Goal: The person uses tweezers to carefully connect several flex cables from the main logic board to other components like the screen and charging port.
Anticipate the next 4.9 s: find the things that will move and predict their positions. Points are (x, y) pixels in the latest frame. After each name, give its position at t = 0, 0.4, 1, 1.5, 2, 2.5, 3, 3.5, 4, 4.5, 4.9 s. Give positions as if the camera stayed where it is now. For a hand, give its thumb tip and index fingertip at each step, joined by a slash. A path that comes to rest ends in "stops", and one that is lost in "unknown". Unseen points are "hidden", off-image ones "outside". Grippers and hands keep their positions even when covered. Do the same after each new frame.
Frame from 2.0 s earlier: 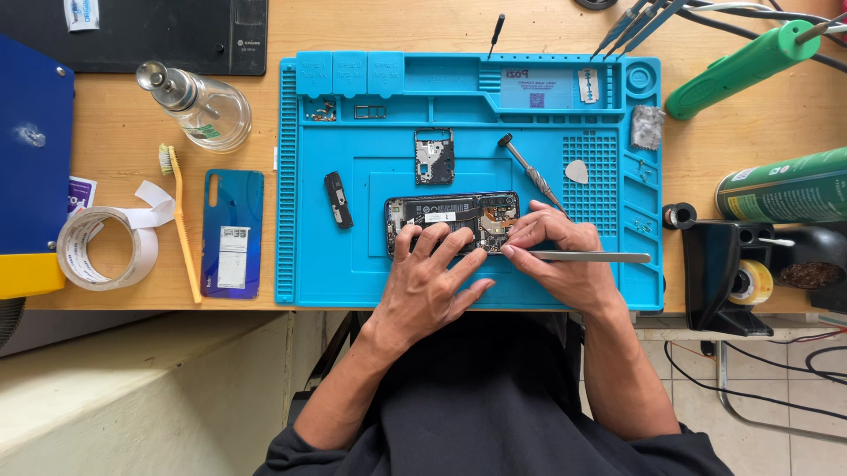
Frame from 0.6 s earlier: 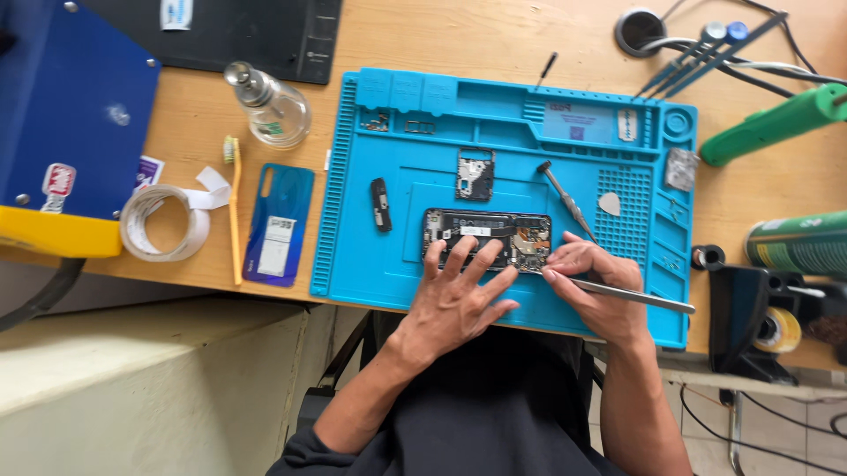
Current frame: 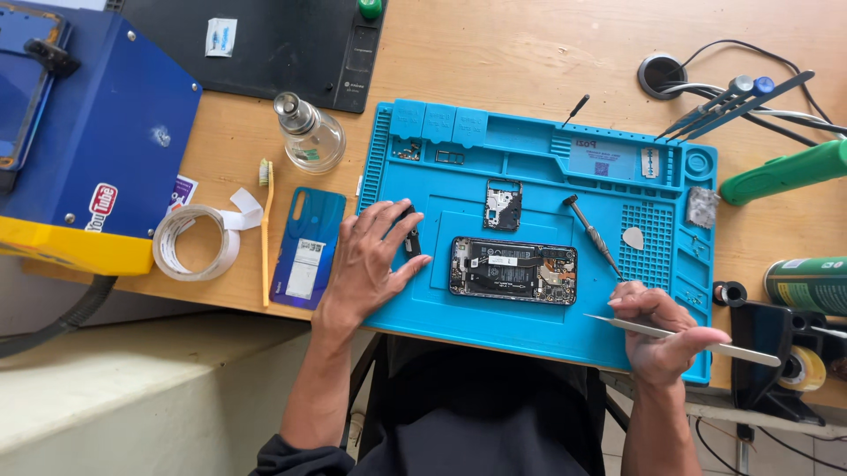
long metal tweezers: (684, 340) (683, 332) (684, 329) (677, 329) (634, 279) (547, 214) (537, 221) (533, 215) (543, 212) (648, 288) (612, 295)
small black speaker module: (410, 234) (460, 267) (470, 263) (470, 262) (464, 260) (464, 260) (464, 262) (464, 262) (464, 262) (466, 267) (473, 258)
black and silver motherboard cover: (503, 205) (503, 205) (503, 205) (503, 205) (503, 205) (507, 203) (507, 206) (508, 205) (511, 205) (584, 269) (560, 274)
left hand: (430, 259)/(420, 213) (474, 301)/(476, 248) (484, 295)/(481, 242) (479, 267)/(477, 245) (472, 245)/(469, 227) (476, 261)/(469, 233) (469, 279)/(466, 245) (468, 282)/(465, 241) (471, 266)/(460, 232) (485, 239)/(462, 225) (575, 303)/(580, 240)
right hand: (721, 337)/(616, 311) (709, 320)/(612, 307) (708, 311)/(610, 306) (693, 311)/(604, 306) (589, 250)/(578, 231) (510, 213)/(516, 187) (506, 224)/(512, 190) (502, 222)/(523, 180) (518, 206)/(536, 172) (612, 264)/(627, 239) (584, 270)/(596, 250)

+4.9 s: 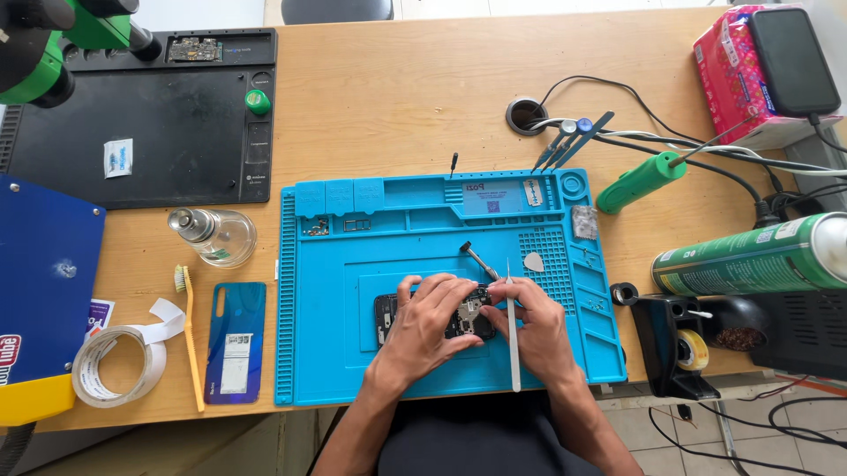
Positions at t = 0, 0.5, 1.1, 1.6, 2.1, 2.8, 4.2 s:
opened smartphone body: (435, 319) (435, 317) (435, 316) (418, 318) (414, 325) (420, 328) (433, 301)
long metal tweezers: (512, 328) (509, 321) (498, 314) (496, 334) (476, 354) stops
small black speaker module: (384, 321) (382, 314) (379, 313) (358, 324) (354, 327) hidden hidden
black and silver motherboard cover: (475, 312) (474, 312) (474, 311) (459, 310) (457, 323) (460, 326) (447, 291)
left hand: (483, 342)/(475, 283) (477, 332)/(463, 282) (470, 327)/(456, 284) (450, 328)/(443, 289) (443, 329)/(444, 298) (450, 337)/(429, 304) (453, 311)/(418, 294)
right hand: (485, 310)/(490, 289) (491, 299)/(493, 290) (488, 293)/(486, 283) (505, 299)/(473, 292) (474, 306)/(462, 294) (476, 309)/(469, 302) (474, 303)/(468, 284)

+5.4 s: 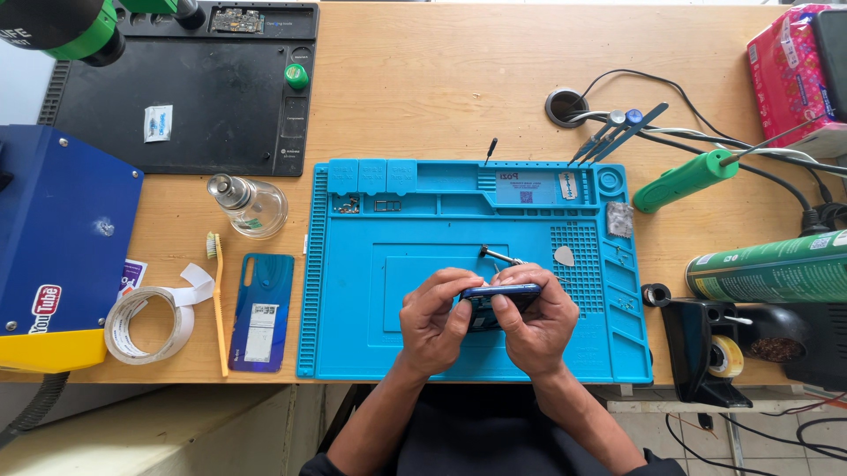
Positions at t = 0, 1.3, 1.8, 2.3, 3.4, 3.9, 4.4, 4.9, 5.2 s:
opened smartphone body: (487, 303) (453, 293) (459, 293) (457, 294) (450, 309) (464, 321) (476, 318) (476, 330) (475, 331)
black and silver motherboard cover: (500, 301) (491, 298) hidden hidden (489, 316) (489, 313) (492, 300) (485, 300) (483, 298)
left hand: (463, 300)/(479, 281) (472, 292)/(477, 281) (473, 291)/(477, 283) (469, 289)/(472, 284) (485, 298)/(480, 284) (485, 305)/(472, 301) (480, 301)/(469, 296) (493, 299)/(485, 285) (487, 292)/(480, 289)
right hand: (497, 293)/(504, 286) (507, 294)/(506, 275) (486, 294)/(492, 284) (492, 292)/(488, 284) (508, 289)/(493, 274) (510, 290)/(501, 285) (514, 291)/(505, 283) (505, 286)/(499, 284) (511, 281)/(490, 279)

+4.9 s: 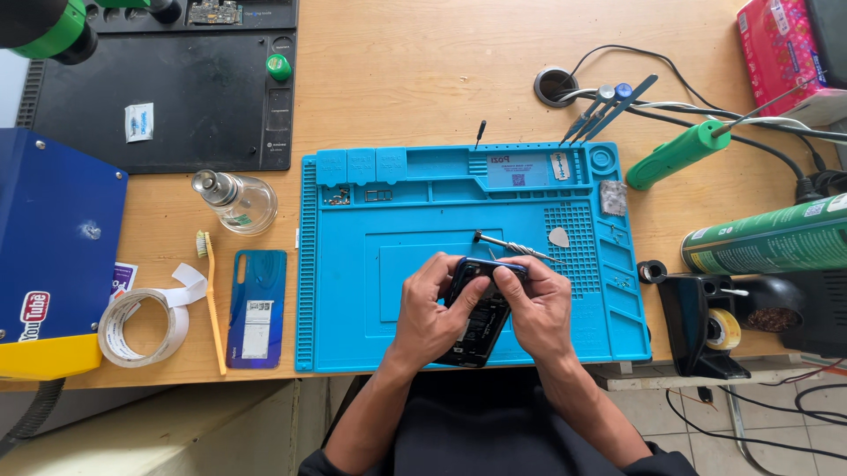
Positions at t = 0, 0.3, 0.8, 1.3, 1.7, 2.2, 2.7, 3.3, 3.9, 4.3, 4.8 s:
opened smartphone body: (472, 313) (472, 315) (470, 316) (471, 319) (465, 314) (469, 314) (468, 316) (467, 302) (461, 288) (433, 286) (424, 291)
small black speaker module: (462, 360) (462, 366) (467, 366) (472, 370) (469, 366) (475, 362) (475, 366) (514, 340) (493, 338) (435, 314) (367, 287)
black and silver motherboard cover: (480, 283) (478, 282) (473, 281) (471, 283) (464, 277) (467, 280) (463, 281) (432, 276) (434, 255) (450, 246) (462, 284)
left hand: (489, 282)/(479, 268) (482, 275)/(475, 272) (473, 274)/(466, 270) (470, 276)/(465, 275) (460, 271)/(455, 275) (467, 276)/(459, 277) (458, 276)/(452, 280) (441, 273)/(420, 238) (432, 267)/(390, 240) (462, 300)/(430, 233) (436, 329)/(459, 274)
right hand: (500, 268)/(495, 266) (506, 262)/(485, 262) (505, 265)/(485, 268) (499, 268)/(484, 284) (485, 275)/(466, 270) (496, 264)/(475, 283) (490, 274)/(471, 269) (485, 302)/(482, 296) (477, 297)/(473, 280) (456, 352)/(437, 323) (525, 252)/(517, 236)

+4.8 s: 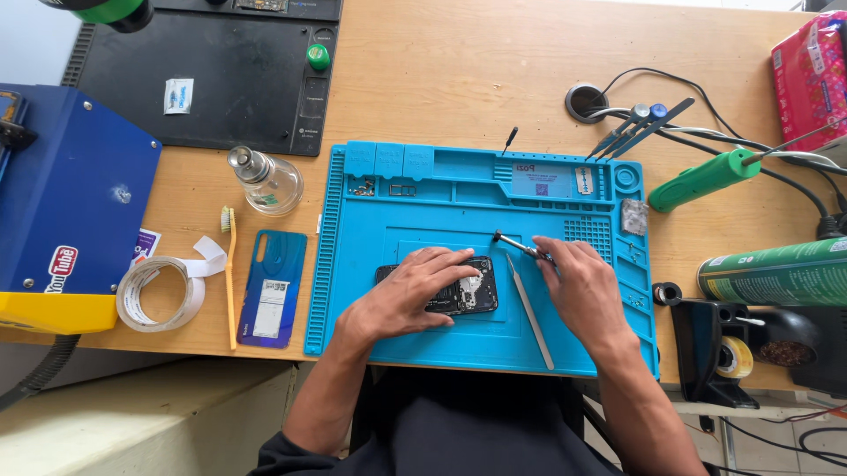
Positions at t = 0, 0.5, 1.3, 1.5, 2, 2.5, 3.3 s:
long metal tweezers: (529, 311) (529, 311) (571, 166) (593, 110) (604, 115) (605, 130) (605, 130)
silver screwdriver with black cap: (533, 251) (587, 226) (638, 286) (616, 277) (616, 271) (601, 253) (530, 219)
left hand: (448, 325)/(477, 273) (482, 317)/(505, 293) (576, 187)/(585, 181) (601, 123)/(608, 110) (610, 124)/(613, 115) (561, 162)/(569, 122) (437, 276)/(424, 236)
right hand: (544, 258)/(537, 241) (564, 229)/(576, 219) (593, 286)/(613, 270) (593, 280)/(604, 262) (593, 276)/(599, 264) (573, 259)/(584, 243) (509, 225)/(522, 209)

